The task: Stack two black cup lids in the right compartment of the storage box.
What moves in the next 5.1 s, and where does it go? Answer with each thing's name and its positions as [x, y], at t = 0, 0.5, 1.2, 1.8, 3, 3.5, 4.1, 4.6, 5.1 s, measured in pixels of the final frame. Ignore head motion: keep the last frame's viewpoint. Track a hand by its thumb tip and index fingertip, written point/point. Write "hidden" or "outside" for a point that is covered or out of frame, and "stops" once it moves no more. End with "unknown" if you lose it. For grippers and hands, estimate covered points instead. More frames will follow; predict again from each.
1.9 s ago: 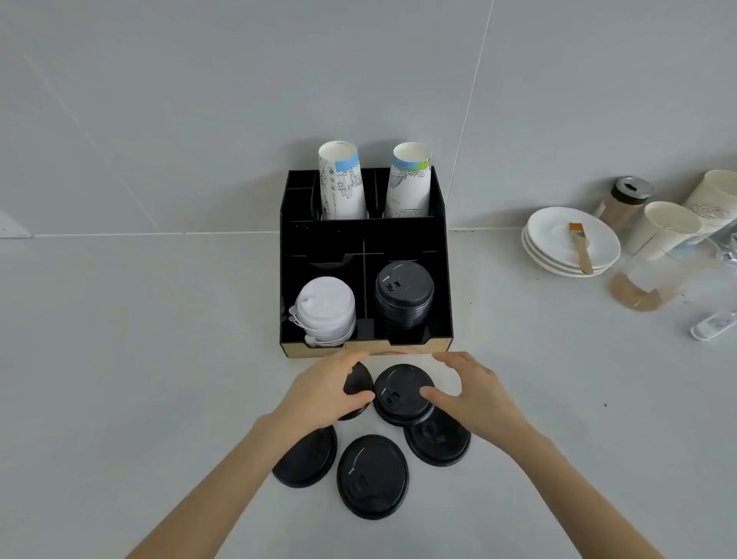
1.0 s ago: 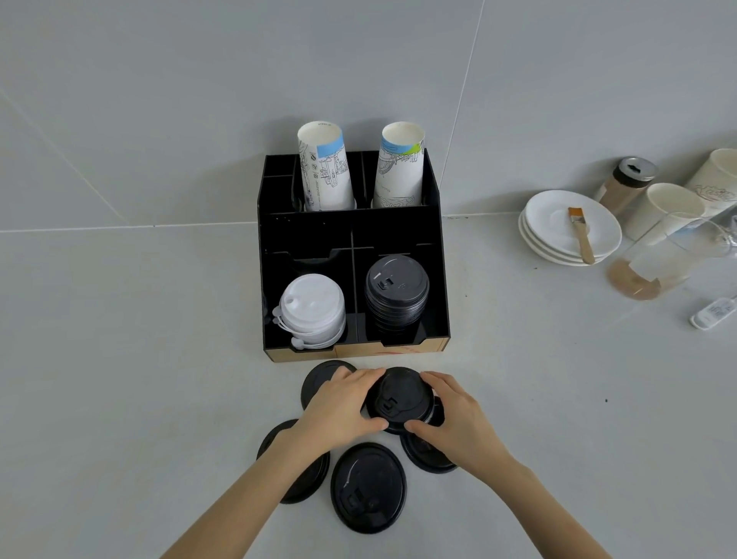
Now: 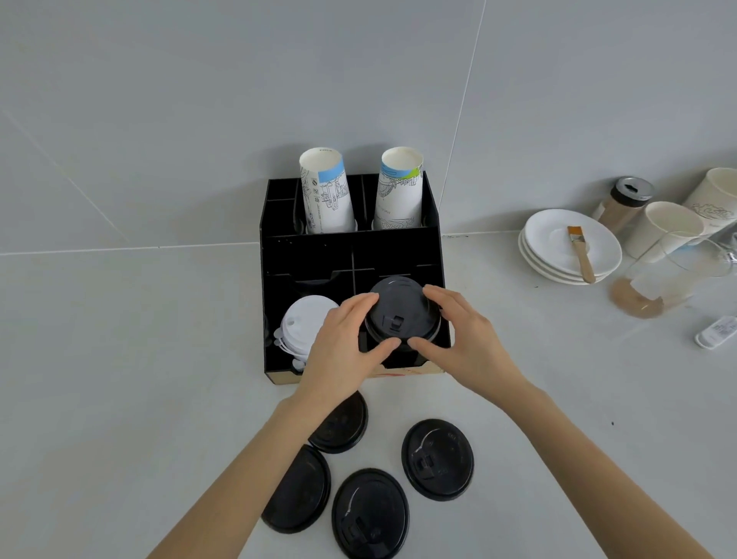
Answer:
black cup lid: [402, 310] [398, 291] [398, 298] [399, 302] [399, 302] [399, 302] hidden hidden hidden
black cup lid: [438, 459] [438, 459] [438, 459] [438, 459] [426, 431] [408, 354] [399, 295] stops
left hand: [397, 331]/[379, 284] [384, 307]/[375, 271] [386, 314]/[377, 276] [401, 401]/[396, 355] [416, 450]/[406, 390] [397, 376]/[385, 320] [392, 316]/[377, 275] [391, 316]/[376, 278] [370, 339]/[357, 298]
right hand: [409, 333]/[420, 281] [396, 310]/[415, 272] [402, 319]/[418, 285] [444, 398]/[449, 352] [432, 453]/[441, 396] [415, 377]/[424, 323] [406, 313]/[412, 272] [404, 316]/[412, 275] [391, 333]/[393, 286]

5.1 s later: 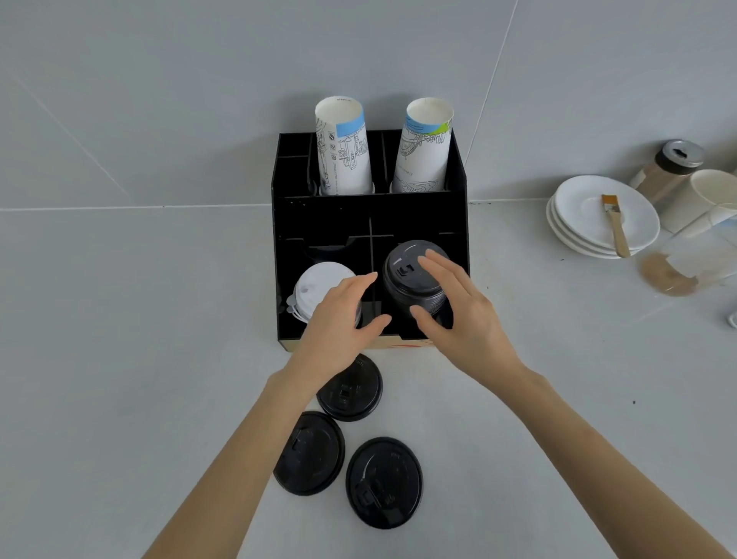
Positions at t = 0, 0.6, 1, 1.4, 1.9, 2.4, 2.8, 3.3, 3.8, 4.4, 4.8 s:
black cup lid: [350, 387] [350, 387] [347, 386] [355, 384] [383, 342] [413, 272] [418, 262] stops
left hand: [390, 310]/[376, 267] [337, 393]/[321, 351] [340, 403]/[322, 358] [350, 398]/[333, 350] [382, 359]/[367, 305] [409, 296]/[395, 248] [415, 283]/[404, 240] [415, 282]/[404, 240] [378, 338]/[372, 298] [373, 473]/[363, 412] [379, 515]/[371, 441]
right hand: [413, 305]/[417, 255] [365, 394]/[363, 346] [366, 400]/[360, 354] [367, 401]/[371, 353] [395, 367]/[407, 315] [421, 299]/[438, 256] [425, 287]/[443, 248] [426, 288]/[443, 252] [428, 332]/[434, 286] [408, 474]/[413, 410] [399, 515]/[403, 448]

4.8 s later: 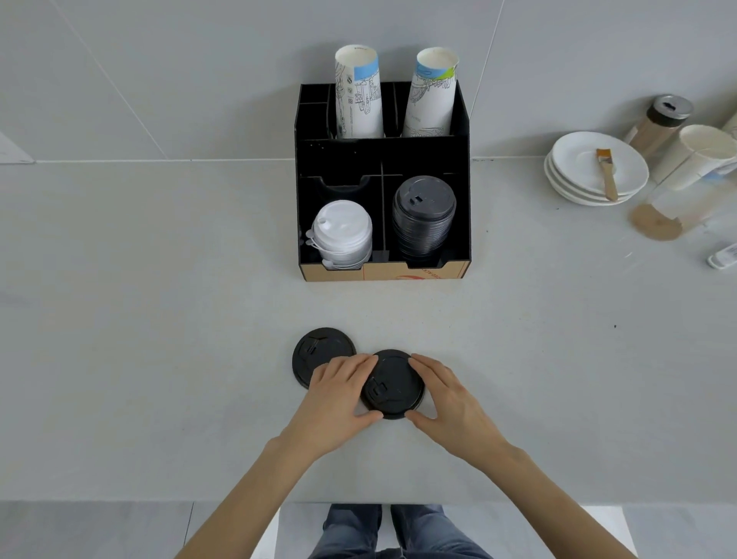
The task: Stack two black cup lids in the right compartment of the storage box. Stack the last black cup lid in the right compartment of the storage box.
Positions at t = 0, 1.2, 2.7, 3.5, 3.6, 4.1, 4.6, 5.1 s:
black cup lid: [391, 384] [422, 256] [425, 197] stops
black cup lid: [324, 358] [324, 358] [324, 358] [324, 358] [324, 358] [322, 359] [335, 352] [351, 335]
left hand: [386, 401]/[379, 345] [409, 270]/[401, 226] [413, 210]/[405, 176] [324, 305]/[316, 272] [317, 324]/[308, 290] [307, 364]/[301, 325] [327, 370]/[313, 324] [348, 351]/[331, 309]
right hand: [403, 402]/[407, 351] [433, 278]/[440, 229] [430, 213]/[442, 176] [360, 307]/[359, 265] [349, 328]/[347, 285] [328, 380]/[334, 322] [348, 361]/[345, 314] [361, 348]/[364, 301]

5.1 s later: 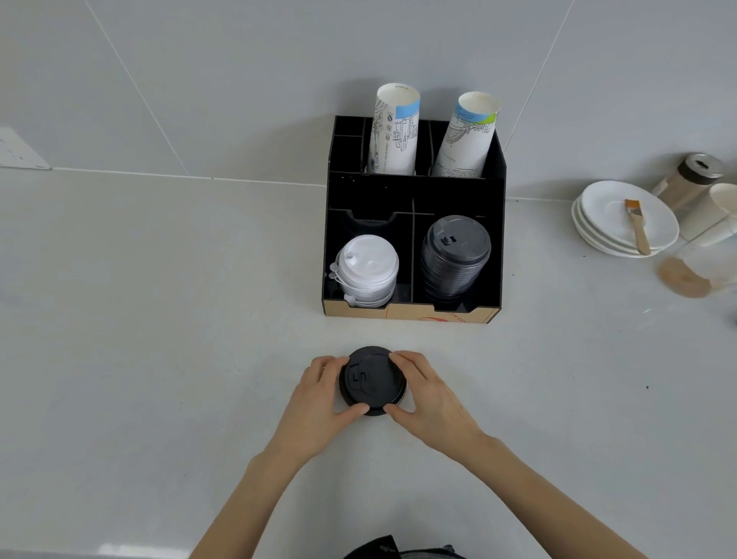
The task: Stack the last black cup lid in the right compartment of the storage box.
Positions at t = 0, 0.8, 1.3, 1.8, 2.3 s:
black cup lid: [373, 380] [453, 277] [461, 236] stops
left hand: [370, 399]/[354, 351] [450, 297]/[426, 249] [461, 255]/[438, 217] stops
right hand: [385, 397]/[389, 345] [471, 298]/[473, 241] [479, 251]/[473, 205] [475, 256]/[473, 213] [467, 258]/[471, 213]

